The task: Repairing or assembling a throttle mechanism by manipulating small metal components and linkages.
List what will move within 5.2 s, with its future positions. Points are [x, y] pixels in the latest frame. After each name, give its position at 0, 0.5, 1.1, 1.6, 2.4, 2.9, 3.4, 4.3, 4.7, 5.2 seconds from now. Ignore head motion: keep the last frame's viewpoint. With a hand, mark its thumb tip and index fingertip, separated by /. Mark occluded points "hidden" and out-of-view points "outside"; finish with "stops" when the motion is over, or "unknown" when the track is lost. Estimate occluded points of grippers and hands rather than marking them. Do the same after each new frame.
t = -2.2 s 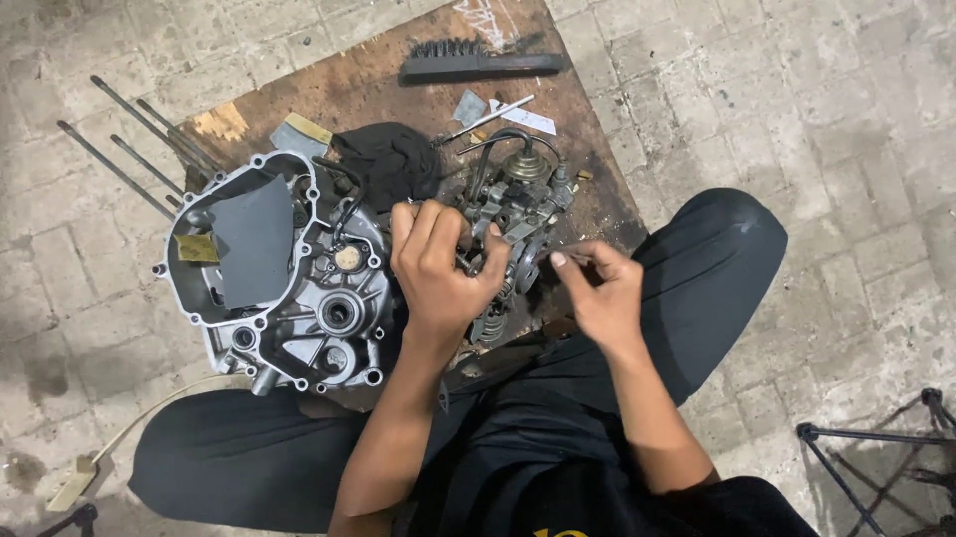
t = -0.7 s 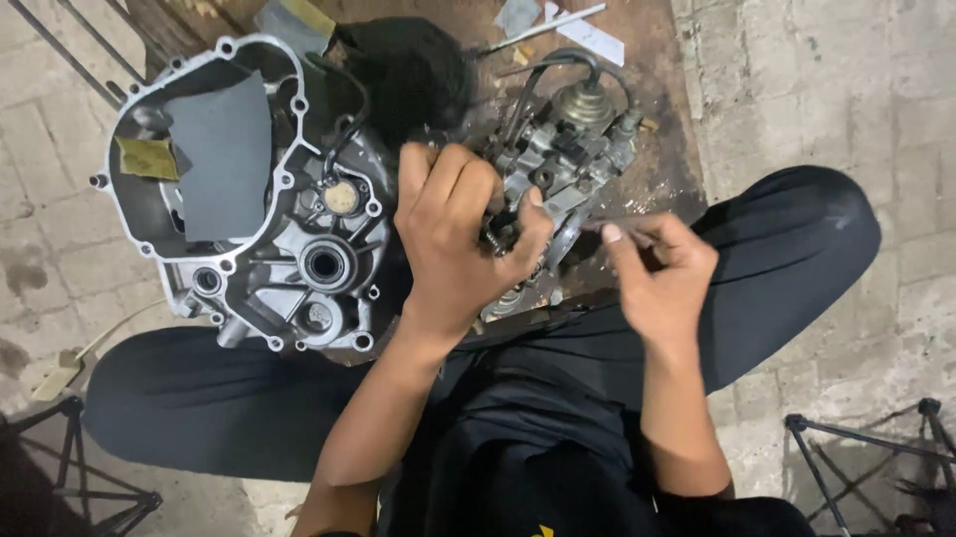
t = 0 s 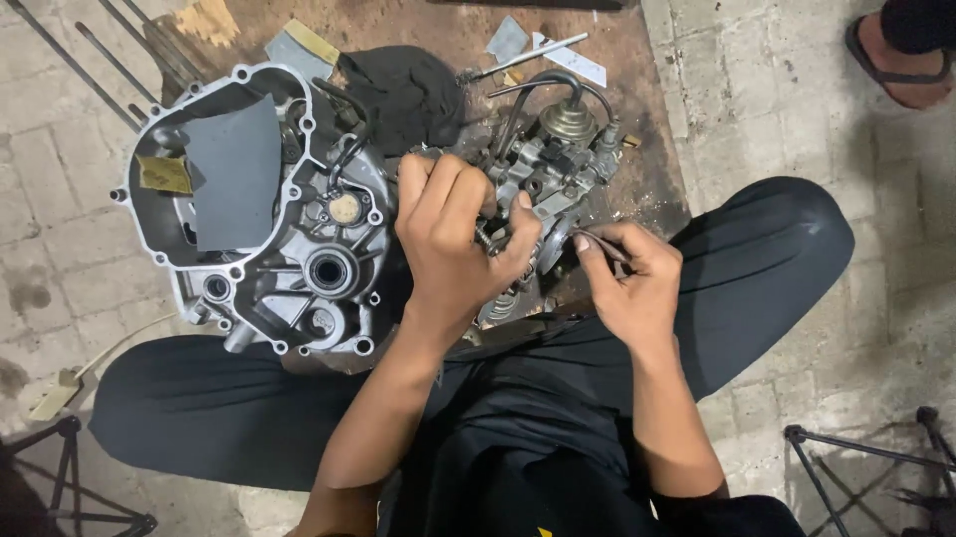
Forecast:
metal carburetor with throttle linkage: [538, 197] [536, 206] [541, 234] [544, 234] [540, 232] [536, 228] [534, 232] [541, 222] [543, 227] [539, 231]
small folded piece of dark sandpaper: [602, 245] [607, 245] [609, 227] [604, 254] [600, 237] [588, 251] [587, 246] [620, 249] [636, 251] [590, 256]
left hand: [520, 193]/[489, 224] [518, 198]/[488, 227] [516, 212]/[479, 242] [510, 205]/[479, 246] [511, 207]/[476, 241] [516, 207]/[474, 237] [510, 206]/[477, 234] [518, 206]/[477, 229] [514, 207]/[479, 237] [513, 208]/[474, 246]
right hand: [586, 235]/[581, 243] [585, 236]/[586, 241] [593, 219]/[589, 217] [595, 238]/[583, 241] [589, 229]/[586, 244] [582, 238]/[573, 253] [575, 240]/[572, 240] [592, 218]/[584, 223] [619, 233]/[611, 230] [566, 243]/[562, 243]

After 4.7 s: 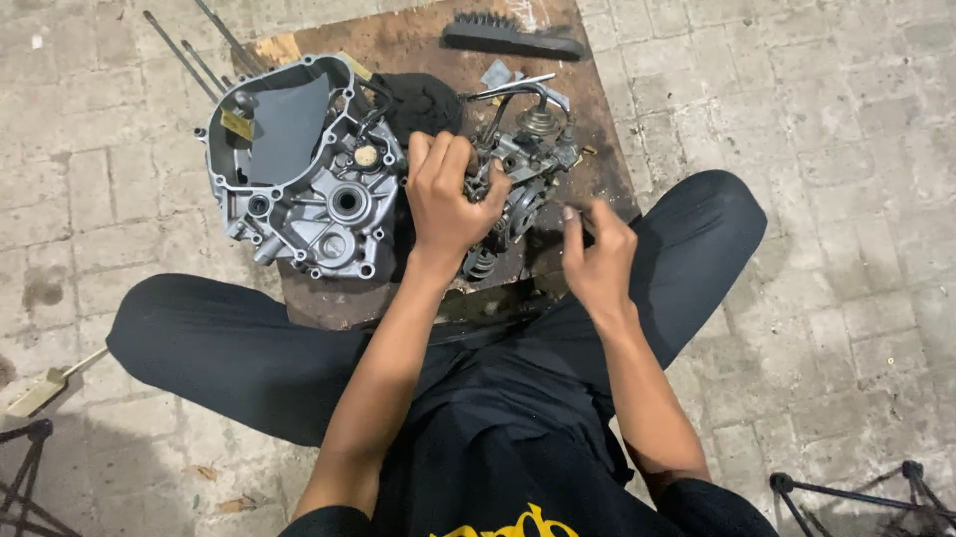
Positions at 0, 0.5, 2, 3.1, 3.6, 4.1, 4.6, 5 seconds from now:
metal carburetor with throttle linkage: [514, 176] [511, 175] [512, 179] [502, 88] [497, 108] [502, 117] [502, 128] [504, 135]
small folded piece of dark sandpaper: [584, 221] [552, 224] [549, 236] [538, 175] [540, 192] [543, 214] [543, 214] [541, 207]
left hand: [495, 162]/[472, 181] [495, 159]/[468, 184] [494, 166]/[468, 186] [509, 111]/[461, 125] [503, 147]/[478, 132] [506, 157]/[477, 148] [508, 170]/[475, 146] [510, 175]/[474, 167]
right hand: [572, 208]/[565, 206] [535, 215]/[531, 214] [542, 229]/[537, 229] [526, 177]/[530, 188] [528, 194]/[531, 195] [531, 217]/[535, 216] [531, 218]/[532, 214] [533, 212]/[532, 203]

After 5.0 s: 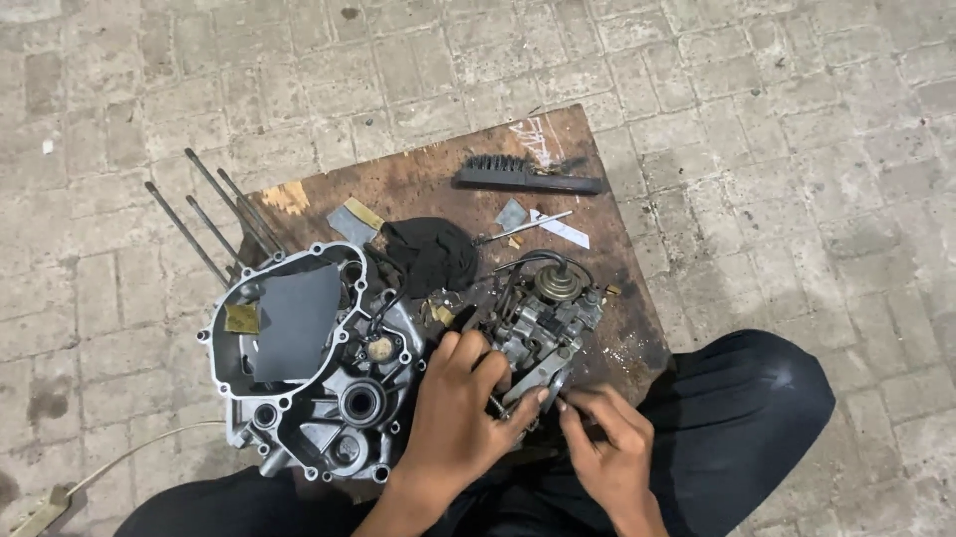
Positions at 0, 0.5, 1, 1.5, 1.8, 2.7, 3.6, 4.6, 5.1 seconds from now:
small folded piece of dark sandpaper: [575, 407] [585, 405] [579, 397] [595, 403] [593, 410] [584, 397] [578, 407] [578, 408] [574, 398]
right hand: [566, 412]/[565, 402] [568, 405]/[570, 405] [571, 393]/[564, 393] [586, 397]/[583, 403] [583, 400]/[581, 408] [578, 389]/[566, 392] [572, 391]/[557, 394] [572, 397]/[560, 403] [571, 389]/[560, 389]

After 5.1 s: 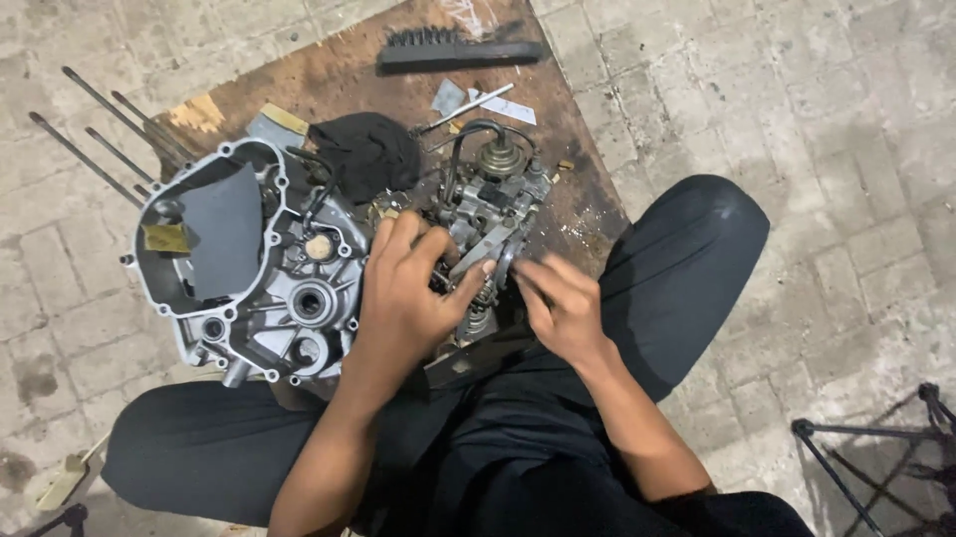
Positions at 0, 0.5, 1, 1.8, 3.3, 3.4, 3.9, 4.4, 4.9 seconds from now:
small folded piece of dark sandpaper: [526, 273] [540, 288] [538, 273] [528, 285] [515, 290] [518, 274] [516, 293] [514, 280] [515, 278]
right hand: [521, 265]/[511, 267] [530, 279]/[522, 280] [526, 271]/[522, 259] [522, 283]/[516, 283] [514, 287]/[500, 287] [520, 277]/[503, 273] [517, 302]/[498, 296] [515, 286]/[495, 280] [510, 287]/[497, 275]

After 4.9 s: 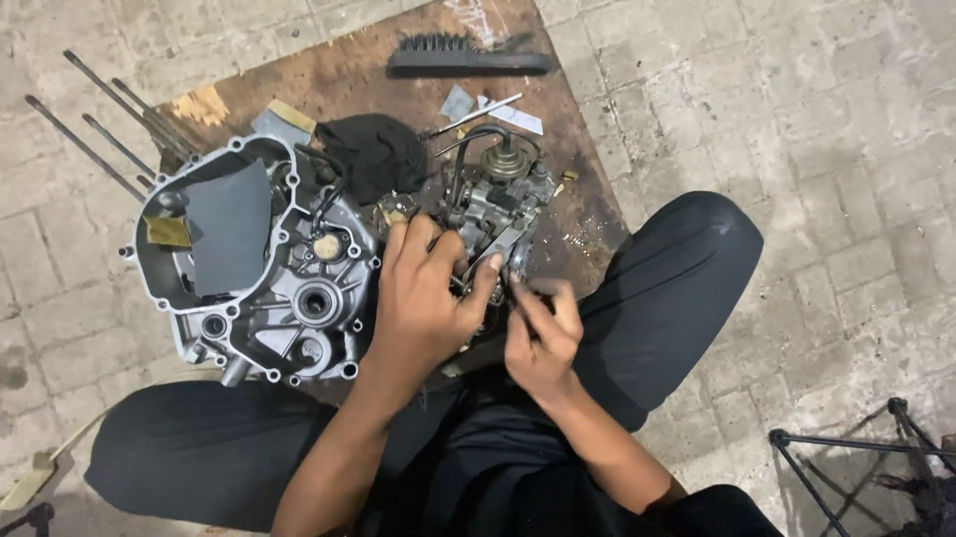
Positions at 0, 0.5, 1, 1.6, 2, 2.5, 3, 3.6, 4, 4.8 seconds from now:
metal carburetor with throttle linkage: [482, 219] [483, 222] [484, 224] [482, 223] [483, 221] [481, 223] [477, 231] [485, 238] [486, 237] [497, 246]
small folded piece of dark sandpaper: [523, 283] [522, 301] [523, 282] [525, 287] [525, 290] [525, 283] [521, 300] [529, 294] [522, 295] [590, 201]
left hand: [502, 256]/[462, 279] [501, 251]/[461, 278] [498, 255]/[458, 287] [503, 258]/[461, 285] [504, 260]/[460, 282] [509, 265]/[457, 282] [504, 265]/[458, 285] [510, 280]/[458, 290] [503, 265]/[457, 275] [496, 284]/[457, 289]
right hand: [518, 293]/[506, 280] [511, 305]/[499, 284] [516, 288]/[504, 260] [525, 291]/[507, 277] [524, 293]/[507, 284] [517, 287]/[503, 277] [510, 309]/[502, 302] [523, 302]/[508, 289] [517, 300]/[511, 288] [597, 214]/[592, 197]

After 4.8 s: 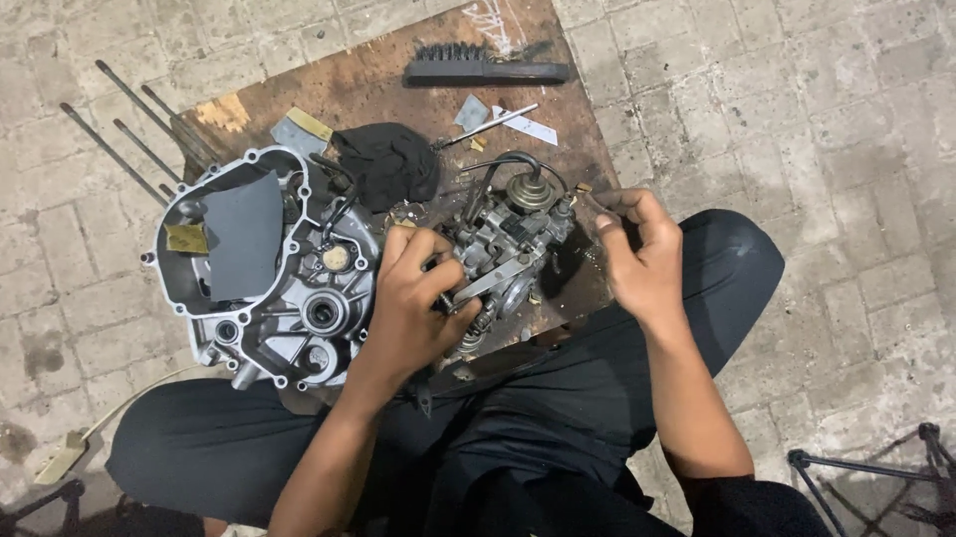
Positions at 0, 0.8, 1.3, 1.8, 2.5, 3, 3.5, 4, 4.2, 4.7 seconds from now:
small folded piece of dark sandpaper: [597, 206] [544, 231] [540, 232] [548, 230] [536, 230] [523, 225] [532, 227] [524, 223] [531, 227] [535, 228]
right hand: [605, 219]/[600, 202] [552, 244]/[529, 235] [550, 252]/[533, 240] [558, 239]/[534, 226] [561, 242]/[529, 228] [541, 234]/[511, 223] [559, 236]/[525, 231] [544, 234]/[516, 229] [548, 238]/[518, 236] [553, 234]/[526, 231]

